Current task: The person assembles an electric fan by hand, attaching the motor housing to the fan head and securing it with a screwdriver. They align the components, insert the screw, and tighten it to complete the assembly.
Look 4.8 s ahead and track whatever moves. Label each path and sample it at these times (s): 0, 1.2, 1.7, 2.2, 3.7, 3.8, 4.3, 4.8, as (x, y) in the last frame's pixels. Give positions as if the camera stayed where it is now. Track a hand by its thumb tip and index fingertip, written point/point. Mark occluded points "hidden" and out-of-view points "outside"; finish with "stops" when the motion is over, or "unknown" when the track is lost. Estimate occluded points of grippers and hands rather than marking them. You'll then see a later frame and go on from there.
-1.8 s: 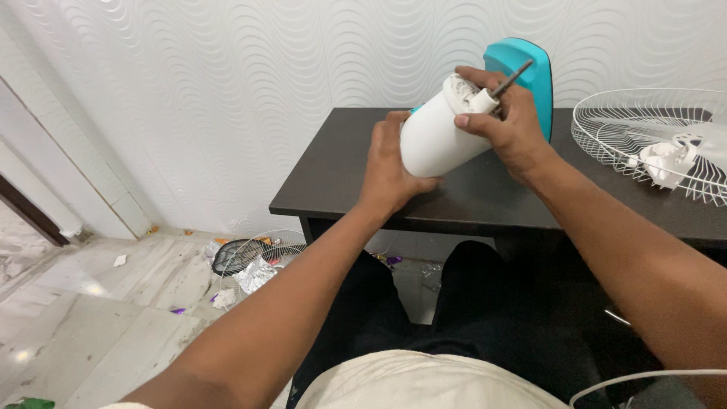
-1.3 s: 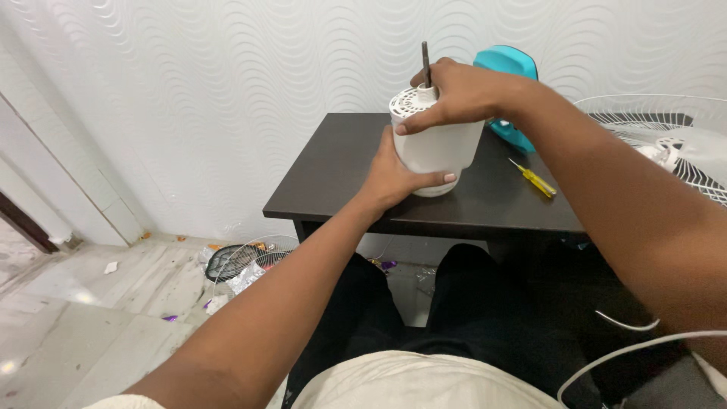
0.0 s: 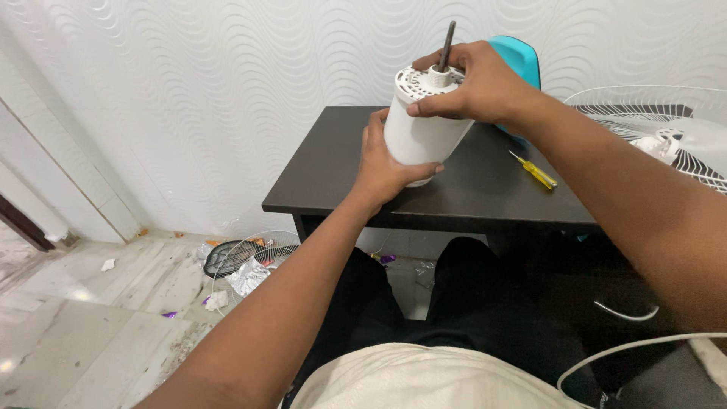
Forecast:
white fan motor housing with shaft: (426, 127) (419, 127) (420, 129) (430, 131) (455, 140) (453, 138) (439, 120) (434, 113)
left hand: (440, 169)/(393, 111) (428, 147)/(408, 120) (422, 138)/(412, 126) (439, 161)/(401, 110) (438, 184)/(423, 126) (437, 182)/(422, 123) (422, 127)/(384, 96) (417, 131)/(381, 85)
right hand: (416, 116)/(419, 72) (430, 137)/(431, 64) (435, 126)/(431, 77) (445, 105)/(468, 65) (501, 137)/(494, 80) (495, 136)/(494, 74) (496, 97)/(470, 92) (499, 97)/(488, 66)

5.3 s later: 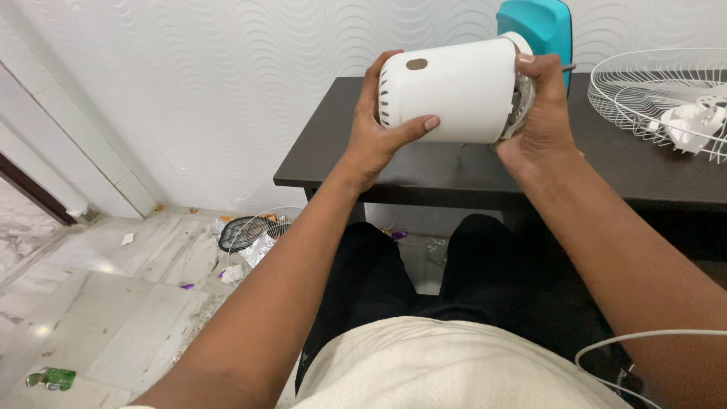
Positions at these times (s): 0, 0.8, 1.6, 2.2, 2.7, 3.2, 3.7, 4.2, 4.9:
white fan motor housing with shaft: (451, 92) (438, 97) (447, 88) (439, 90) (430, 91) (451, 90) (449, 88) (450, 96) (436, 101)
left hand: (436, 122)/(400, 50) (420, 102)/(379, 63) (390, 75)/(438, 110) (392, 91)/(431, 116) (432, 146)/(372, 73) (442, 152)/(404, 68) (445, 139)/(400, 66) (440, 150)/(403, 73) (441, 157)/(406, 88)
right hand: (521, 64)/(489, 53) (506, 40)/(467, 83) (489, 63)/(477, 29) (468, 74)/(466, 22) (484, 57)/(477, 66) (497, 51)/(486, 49) (506, 62)/(502, 33) (504, 63)/(494, 45) (429, 105)/(435, 44)

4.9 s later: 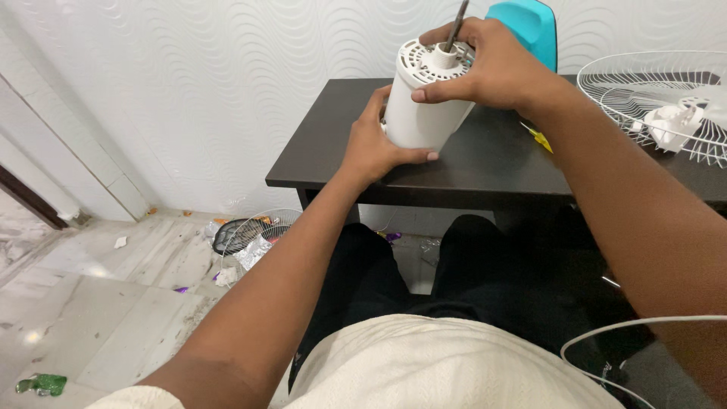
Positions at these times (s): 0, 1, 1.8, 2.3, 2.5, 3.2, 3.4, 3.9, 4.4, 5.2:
white fan motor housing with shaft: (429, 102) (416, 103) (415, 100) (416, 101) (415, 102) (415, 104) (416, 103) (406, 105) stops
left hand: (434, 157)/(399, 89) (425, 150)/(391, 97) (440, 115)/(387, 24) (420, 94)/(402, 39) (419, 91)/(404, 42) (419, 96)/(406, 62) (417, 96)/(403, 66) (385, 90)/(384, 46) (420, 97)/(388, 46) (414, 100)/(385, 53)
right hand: (422, 106)/(428, 47) (418, 89)/(426, 36) (423, 109)/(433, 61) (449, 79)/(439, 59) (446, 80)/(441, 63) (447, 93)/(443, 68) (441, 96)/(441, 64) (419, 123)/(442, 58) (412, 140)/(424, 55) (407, 138)/(424, 65)

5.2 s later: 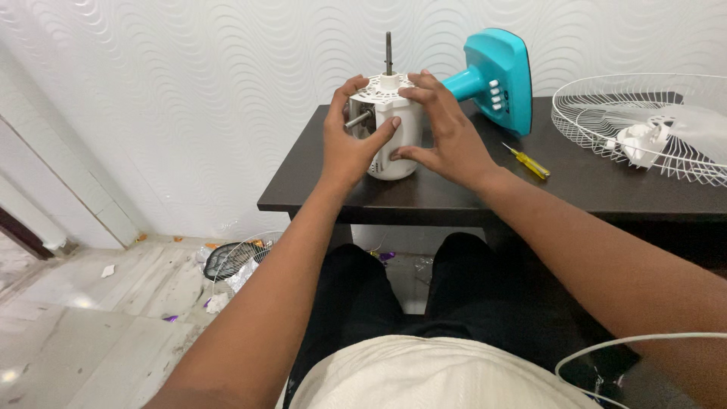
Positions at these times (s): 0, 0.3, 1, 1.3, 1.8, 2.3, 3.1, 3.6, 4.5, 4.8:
white fan motor housing with shaft: (389, 126) (388, 125) (389, 123) (388, 124) (388, 122) (388, 123) (390, 122) (390, 123) (389, 111) (382, 111)
left hand: (396, 124)/(368, 82) (399, 125)/(363, 78) (397, 109)/(359, 74) (397, 111)/(361, 77) (381, 98)/(361, 75) (381, 99)/(360, 82) (387, 101)/(362, 82) (390, 99)/(363, 85) (388, 108)/(349, 69) (378, 106)/(343, 71)
right hand: (391, 160)/(404, 93) (395, 158)/(404, 95) (406, 85)/(411, 68) (407, 82)/(400, 71) (413, 86)/(405, 65) (420, 78)/(400, 64) (424, 81)/(406, 70) (423, 82)/(411, 66) (419, 86)/(404, 73) (410, 86)/(397, 73)

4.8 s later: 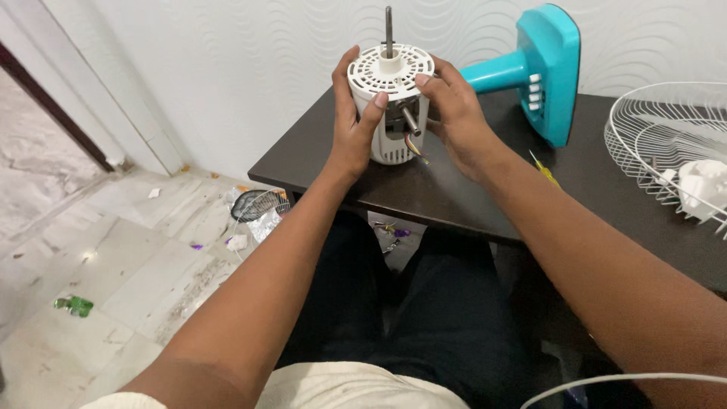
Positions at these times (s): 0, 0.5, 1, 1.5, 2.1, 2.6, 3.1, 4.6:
white fan motor housing with shaft: (391, 102) (398, 103) (413, 99) (413, 95) (414, 95) (415, 98) (369, 93) (403, 127)
left hand: (384, 97)/(355, 49) (393, 96)/(366, 45) (419, 118)/(374, 43) (423, 123)/(373, 48) (431, 134)/(383, 48) (436, 143)/(386, 53) (351, 73)/(314, 61) (431, 174)/(366, 72)
right hand: (423, 80)/(417, 58) (432, 79)/(423, 59) (453, 80)/(428, 74) (456, 80)/(430, 80) (460, 95)/(432, 98) (464, 96)/(431, 96) (391, 169)/(420, 98) (459, 144)/(458, 132)

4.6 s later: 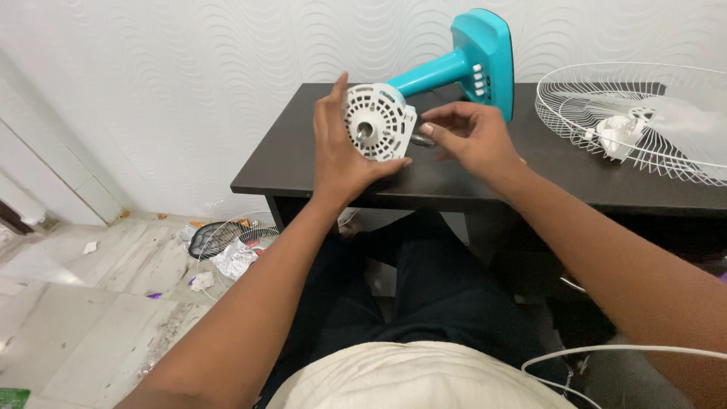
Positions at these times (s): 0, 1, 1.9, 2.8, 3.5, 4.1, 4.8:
white plastic neck bracket: (619, 135) (622, 117) (450, 131) (462, 125) (452, 123) (449, 125) (432, 134)
left hand: (408, 160)/(339, 73) (409, 178)/(374, 93) (407, 151)/(356, 97) (406, 147)/(352, 98) (405, 147)/(351, 97) (404, 149)/(349, 98) (388, 162)/(360, 97)
right hand: (428, 130)/(425, 120) (639, 119)/(646, 101) (462, 130)/(461, 113) (491, 95)/(479, 119) (482, 99)/(462, 128) (471, 109)/(458, 127) (440, 140)/(438, 131)

